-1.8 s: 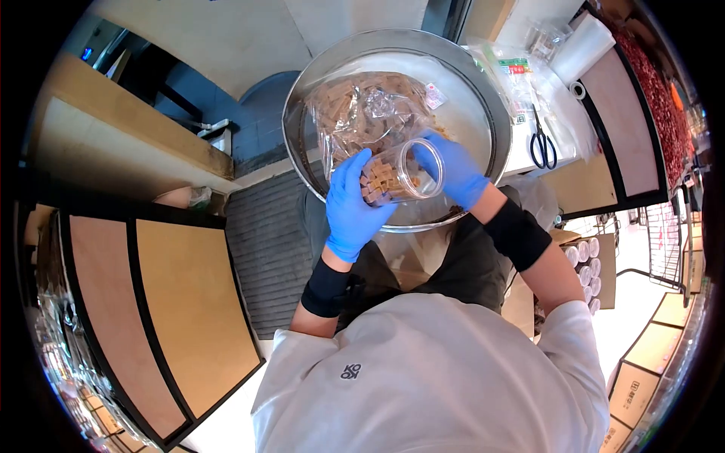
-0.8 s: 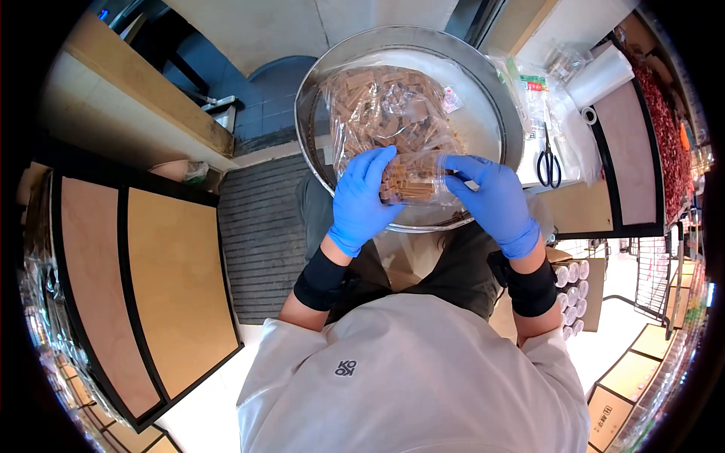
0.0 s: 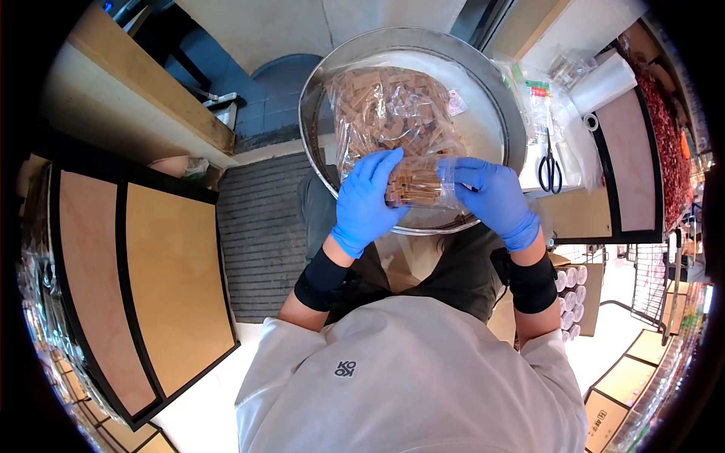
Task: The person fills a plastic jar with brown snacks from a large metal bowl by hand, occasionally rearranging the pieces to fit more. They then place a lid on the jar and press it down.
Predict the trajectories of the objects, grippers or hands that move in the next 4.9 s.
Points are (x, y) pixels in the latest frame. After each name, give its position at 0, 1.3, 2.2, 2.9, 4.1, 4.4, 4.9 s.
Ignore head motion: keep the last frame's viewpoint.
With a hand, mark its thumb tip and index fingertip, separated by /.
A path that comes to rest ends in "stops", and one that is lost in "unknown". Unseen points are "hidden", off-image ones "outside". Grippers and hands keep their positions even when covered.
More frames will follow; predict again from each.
clear plastic jar: (420, 181) (419, 172) (413, 164) (417, 167) (419, 182) stops
bunch of brown snack sticks: hidden hidden hidden (505, 161) (436, 184) (428, 182) hidden
left hand: (402, 198)/(401, 147) (401, 194)/(386, 143) (404, 189)/(380, 141) (403, 192)/(383, 141) (400, 199)/(396, 147) stops
right hand: (449, 183)/(445, 169) (488, 142)/(476, 150) (420, 158)/(419, 158) (510, 169)/(503, 146) (455, 190)/(449, 167) (451, 192)/(444, 170) (445, 189)/(437, 169)

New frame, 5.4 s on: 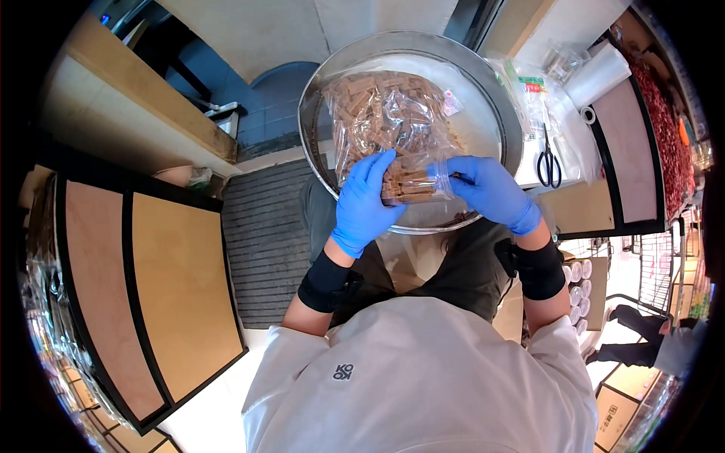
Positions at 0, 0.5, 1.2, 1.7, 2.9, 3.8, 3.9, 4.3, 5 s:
clear plastic jar: (416, 180) (417, 178) (416, 178) (420, 181) (410, 163) (400, 152) (400, 152) (402, 152) (415, 164)
bunch of brown snack sticks: hidden hidden hidden hidden hidden hidden (409, 160) (440, 148) (465, 155)
left hand: (400, 198)/(392, 148) (401, 197)/(391, 149) (400, 198)/(391, 147) (400, 198)/(395, 148) (409, 187)/(380, 143) (411, 181)/(369, 139) (411, 182)/(369, 140) (408, 183)/(370, 142) (407, 190)/(384, 146)
right hand: (445, 182)/(437, 169) (450, 164)/(454, 150) (451, 168)/(449, 157) (449, 179)/(440, 173) (404, 153)/(403, 136) (407, 165)/(406, 149) (410, 170)/(409, 153) (429, 154)/(432, 139) (452, 151)/(458, 134)

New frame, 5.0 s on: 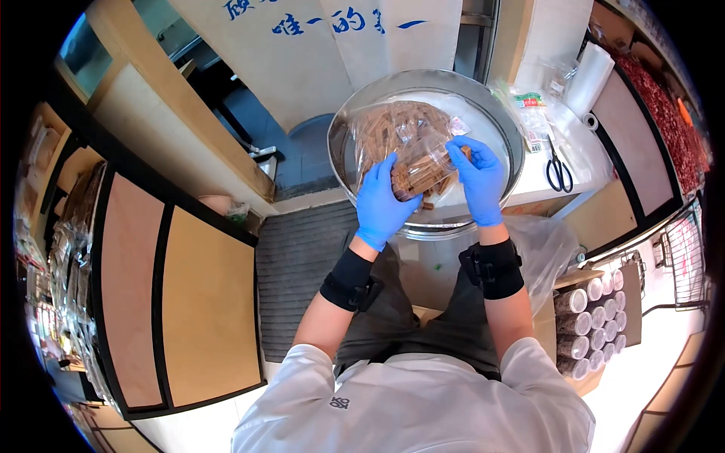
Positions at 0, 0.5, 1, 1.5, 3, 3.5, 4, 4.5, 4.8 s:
bunch of brown snack sticks: (463, 152) (431, 167) hidden hidden hidden hidden hidden hidden hidden
right hand: (451, 149)/(455, 135) (453, 149)/(438, 147) (457, 150)/(438, 152) (463, 144)/(462, 134) (452, 150)/(446, 146) (449, 153)/(448, 149) (447, 154)/(445, 154) stops

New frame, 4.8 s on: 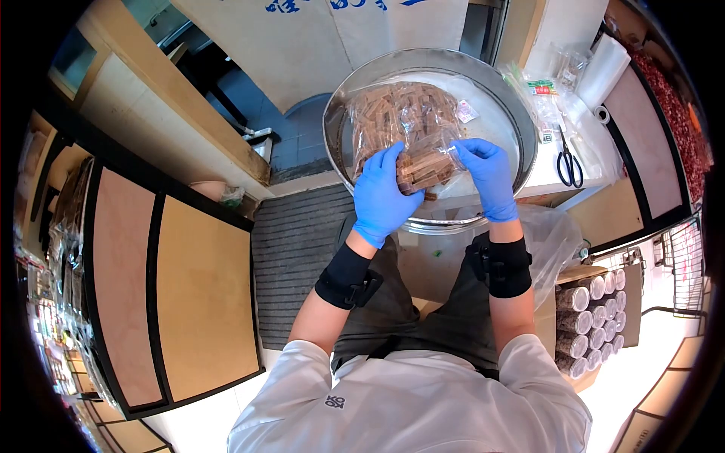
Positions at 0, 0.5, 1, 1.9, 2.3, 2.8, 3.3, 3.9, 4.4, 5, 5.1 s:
bunch of brown snack sticks: hidden hidden hidden hidden hidden (435, 180) (456, 168) (477, 173) (462, 164) (440, 165) (439, 164)
left hand: (418, 186)/(400, 142) (418, 185)/(397, 140) (418, 185)/(397, 139) (419, 183)/(393, 139) (419, 177)/(384, 137) (420, 179)/(388, 139) (418, 178)/(387, 138) (420, 187)/(405, 139) (424, 193)/(415, 142) stops
right hand: (454, 143)/(451, 142) (492, 130)/(464, 140) (482, 144)/(456, 146) (498, 135)/(471, 129) (437, 161)/(435, 155) (429, 184)/(426, 160) (454, 178)/(452, 154) (480, 182)/(471, 155) (472, 173)/(456, 158) (461, 161)/(447, 151) (460, 162)/(445, 151)

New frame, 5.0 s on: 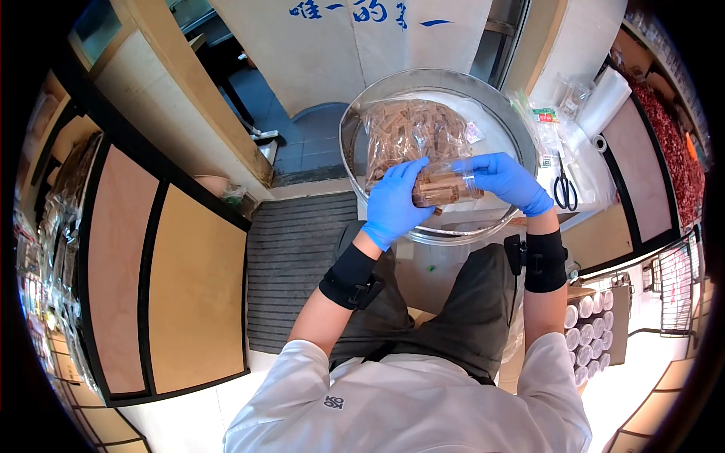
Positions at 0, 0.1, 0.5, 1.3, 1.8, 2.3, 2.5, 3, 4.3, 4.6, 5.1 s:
right hand: (470, 177)/(457, 168) (469, 178)/(456, 167) (480, 185)/(470, 170) (474, 169)/(470, 157) (471, 162)/(464, 163) (500, 152)/(476, 163) (495, 160)/(485, 167) (431, 210)/(426, 187) (441, 202)/(443, 188) (494, 187)/(496, 177) (489, 182)/(488, 169)

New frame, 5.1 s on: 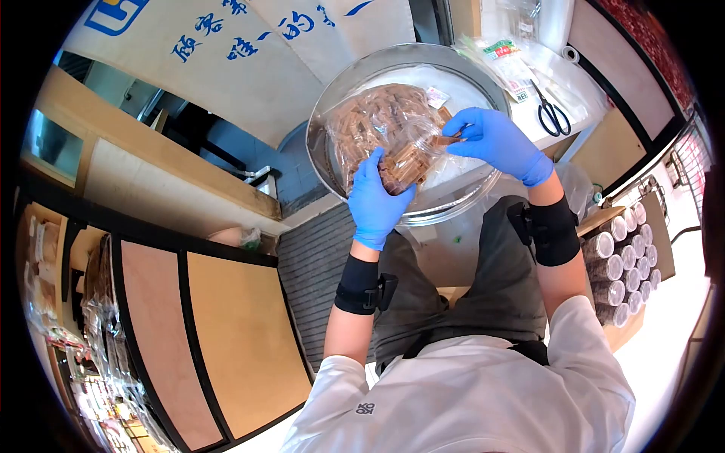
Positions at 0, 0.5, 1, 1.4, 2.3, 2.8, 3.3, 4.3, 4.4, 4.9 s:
bunch of brown snack sticks: (447, 140) (418, 153) (410, 162) hidden hidden hidden hidden hidden hidden hidden
right hand: (452, 145)/(448, 132) (433, 143)/(429, 140) (424, 154)/(427, 153) (430, 148)/(428, 150) (434, 143)/(428, 138) (425, 144)/(417, 144) (435, 118)/(419, 132) (406, 182)/(404, 168) (402, 181)/(400, 163) (402, 175)/(397, 159)

